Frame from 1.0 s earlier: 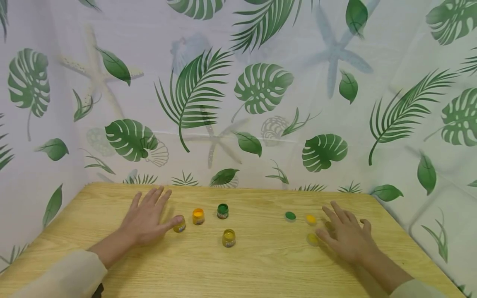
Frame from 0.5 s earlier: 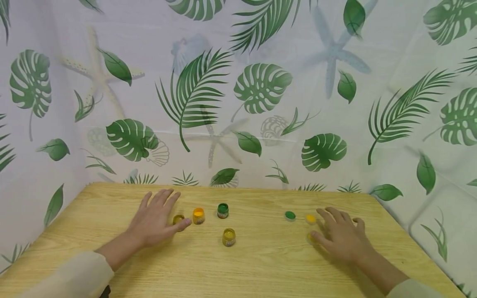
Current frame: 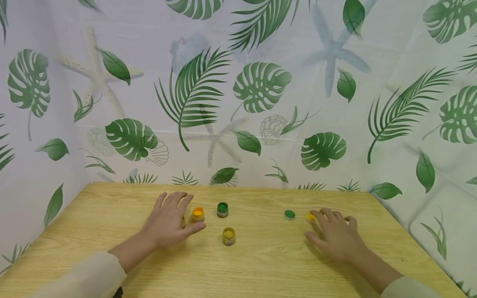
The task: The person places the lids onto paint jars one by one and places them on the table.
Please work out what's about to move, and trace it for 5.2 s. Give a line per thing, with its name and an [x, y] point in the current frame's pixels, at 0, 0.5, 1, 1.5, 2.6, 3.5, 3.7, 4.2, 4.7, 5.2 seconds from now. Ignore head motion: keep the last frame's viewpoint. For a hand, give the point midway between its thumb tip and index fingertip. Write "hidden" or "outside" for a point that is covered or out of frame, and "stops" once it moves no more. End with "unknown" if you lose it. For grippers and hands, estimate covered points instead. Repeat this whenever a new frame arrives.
ochre paint jar: [229, 237] [229, 237] [229, 237] [229, 237] [228, 234] [228, 230] [228, 231] [235, 236] [246, 239] [246, 243]
ochre jar lid: hidden hidden hidden hidden [311, 235] [303, 233] [299, 233] [280, 233] [261, 232] [252, 238]
left hand: [209, 204] [222, 208] [235, 221] [235, 230] [234, 229] [235, 225] [235, 226] [240, 231] [249, 235] [252, 240]
right hand: [309, 215] [304, 219] [304, 224] [309, 228] [312, 228] [307, 228] [303, 228] [284, 227] [267, 227] [259, 231]

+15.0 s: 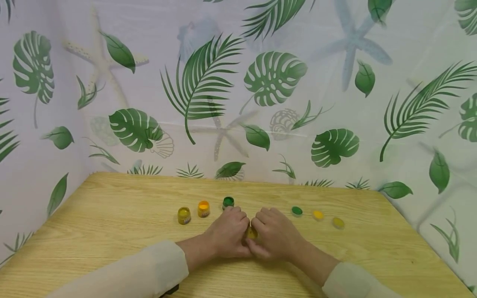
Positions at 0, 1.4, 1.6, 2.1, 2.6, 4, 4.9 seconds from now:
ochre paint jar: [251, 236] [273, 243] [283, 241] [314, 242] hidden hidden hidden
ochre jar lid: [252, 233] [273, 239] hidden hidden hidden hidden hidden
ochre paint jar: [184, 215] [184, 215] [184, 215] [184, 215] [184, 215] [187, 217] [194, 221]
ochre jar lid: [338, 223] [338, 223] [338, 223] [338, 223] [338, 223] [338, 224] [328, 229]
left hand: [256, 234] [230, 235] [219, 234] [197, 229] [186, 222] [200, 213] [205, 219]
right hand: [259, 229] [279, 234] [289, 234] [317, 234] [342, 229] [336, 218] [328, 224]

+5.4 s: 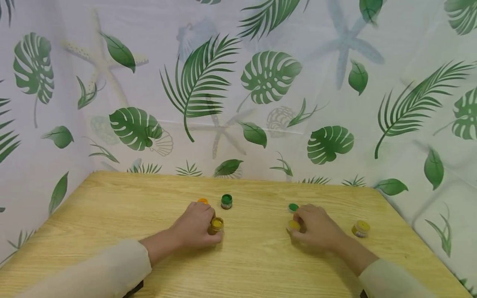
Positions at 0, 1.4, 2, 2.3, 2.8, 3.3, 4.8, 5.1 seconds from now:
ochre paint jar: [216, 225] [250, 231] [252, 235] stops
ochre jar lid: [294, 226] [252, 225] [253, 230] stops
left hand: [224, 223] [252, 230] [255, 235] [254, 236] [253, 232] stops
right hand: [296, 221] [260, 222] [259, 227] [259, 227] [257, 225] [259, 227] stops

